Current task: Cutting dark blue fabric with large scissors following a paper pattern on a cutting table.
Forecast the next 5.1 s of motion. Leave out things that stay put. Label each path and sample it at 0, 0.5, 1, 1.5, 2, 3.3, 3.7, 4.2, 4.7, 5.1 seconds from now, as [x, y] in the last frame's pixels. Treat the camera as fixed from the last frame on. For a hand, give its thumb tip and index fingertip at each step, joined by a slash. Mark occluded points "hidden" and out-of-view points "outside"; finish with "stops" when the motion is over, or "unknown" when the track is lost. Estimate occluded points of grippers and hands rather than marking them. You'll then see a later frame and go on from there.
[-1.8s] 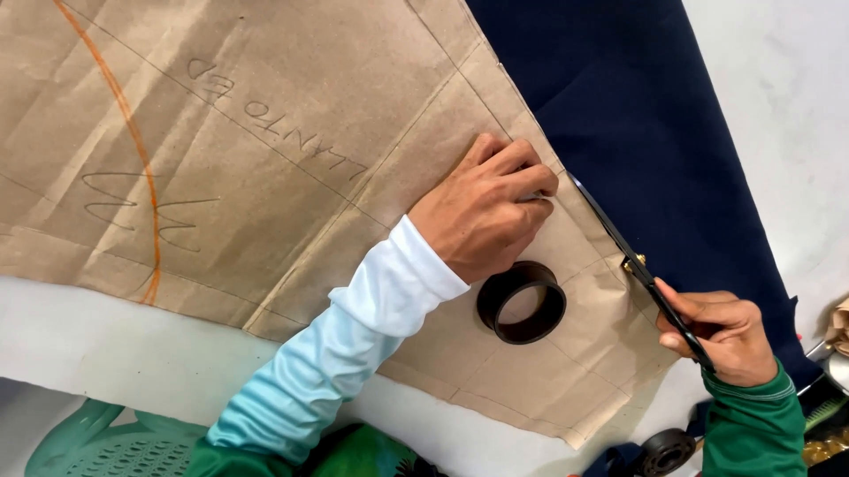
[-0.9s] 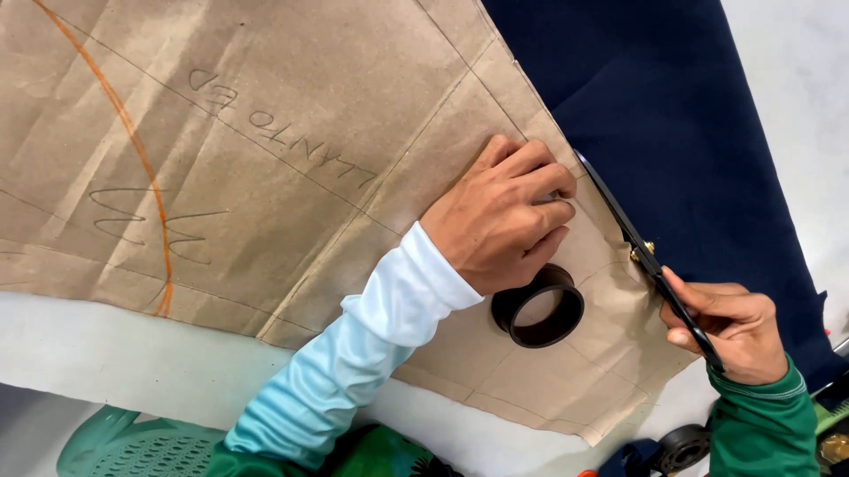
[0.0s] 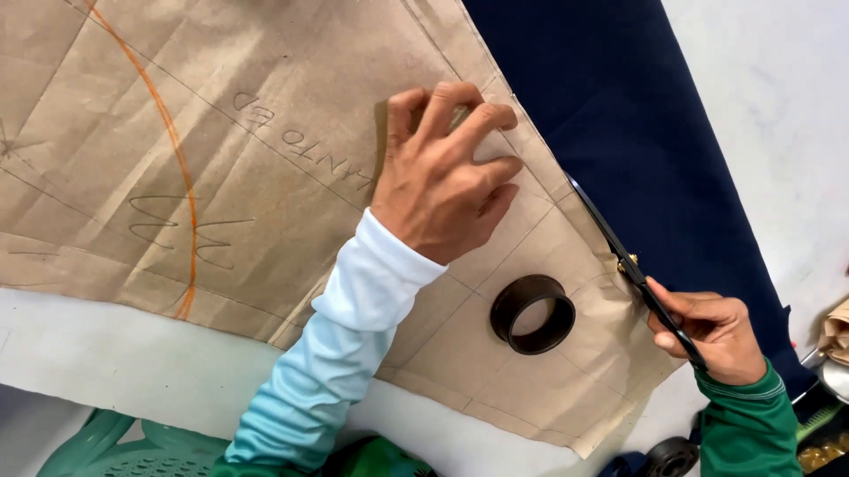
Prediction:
large black scissors: [627, 265] [622, 256] [620, 252] [614, 249] [606, 239] [600, 222] [600, 222] [587, 209] stops
left hand: [505, 177]/[501, 174] [502, 175]/[505, 174] [509, 183]/[512, 172] [508, 186]/[512, 172] [504, 178]/[513, 172] [514, 185]/[514, 165] [507, 170]/[505, 164] [499, 159]/[495, 166] [504, 161]/[500, 167] [492, 155]/[493, 168]
right hand: [654, 342]/[655, 280] [653, 341]/[649, 276] [642, 335]/[646, 269] [638, 331]/[642, 265] [630, 322]/[633, 256] [619, 308]/[626, 241] [619, 307]/[626, 240] [611, 293]/[617, 230] stops

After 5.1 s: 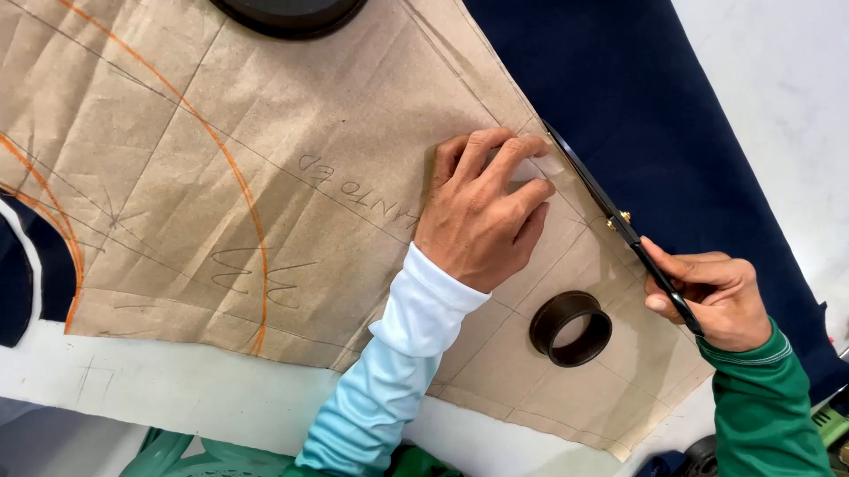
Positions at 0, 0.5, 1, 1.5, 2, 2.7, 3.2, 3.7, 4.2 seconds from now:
large black scissors: [620, 221] [611, 211] [607, 211] [609, 212] [598, 201] [599, 199] [594, 188] stops
left hand: [532, 191]/[534, 203] [535, 191]/[535, 203] [533, 182]/[536, 198] [492, 158]/[514, 115] [493, 161]/[509, 130] [492, 161]/[510, 129] [492, 157]/[504, 135] [490, 155]/[503, 134] [489, 162]/[503, 139]
right hand: [644, 305]/[647, 239] [638, 293]/[639, 230] [633, 296]/[636, 230] [640, 297]/[640, 230] [626, 288]/[626, 221] [623, 288]/[630, 221] [617, 276]/[622, 209] [615, 280]/[622, 211] [612, 273]/[617, 207]

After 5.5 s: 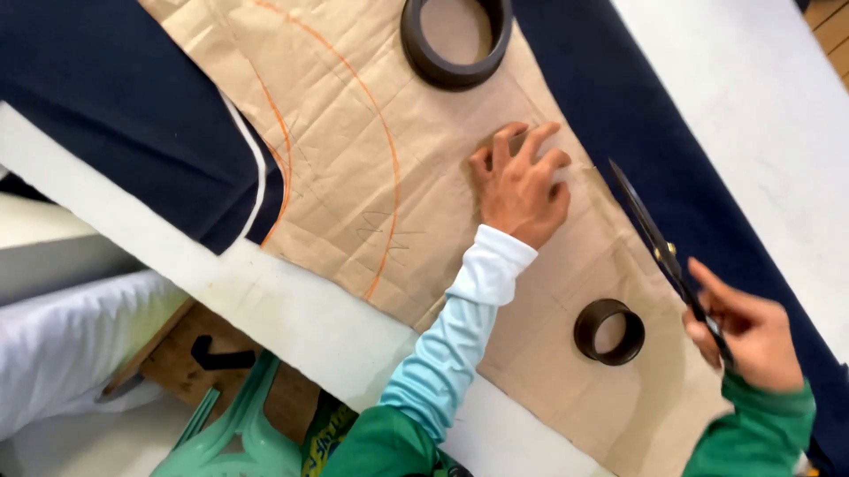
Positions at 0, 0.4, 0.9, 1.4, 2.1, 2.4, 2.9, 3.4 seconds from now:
large black scissors: [665, 253] [576, 357] [559, 337] [561, 341] stops
large dark ring weight: [456, 33] [456, 33] [456, 33] [456, 33] [467, 27] [469, 26] [471, 31] [455, 85]
left hand: [552, 186]/[563, 172] [559, 192]/[565, 178] [541, 189]/[554, 167] [554, 133]/[551, 131] [480, 65]/[484, 3] [476, 107]/outside [479, 102]/outside [448, 138]/[487, 22]
right hand: [682, 326]/[696, 264] [552, 428]/[578, 398] [541, 402]/[552, 386] [507, 200]/[513, 190] [443, 193]/[479, 135] [442, 184]/[478, 129] [444, 190]/[480, 130] [441, 191]/[486, 139]

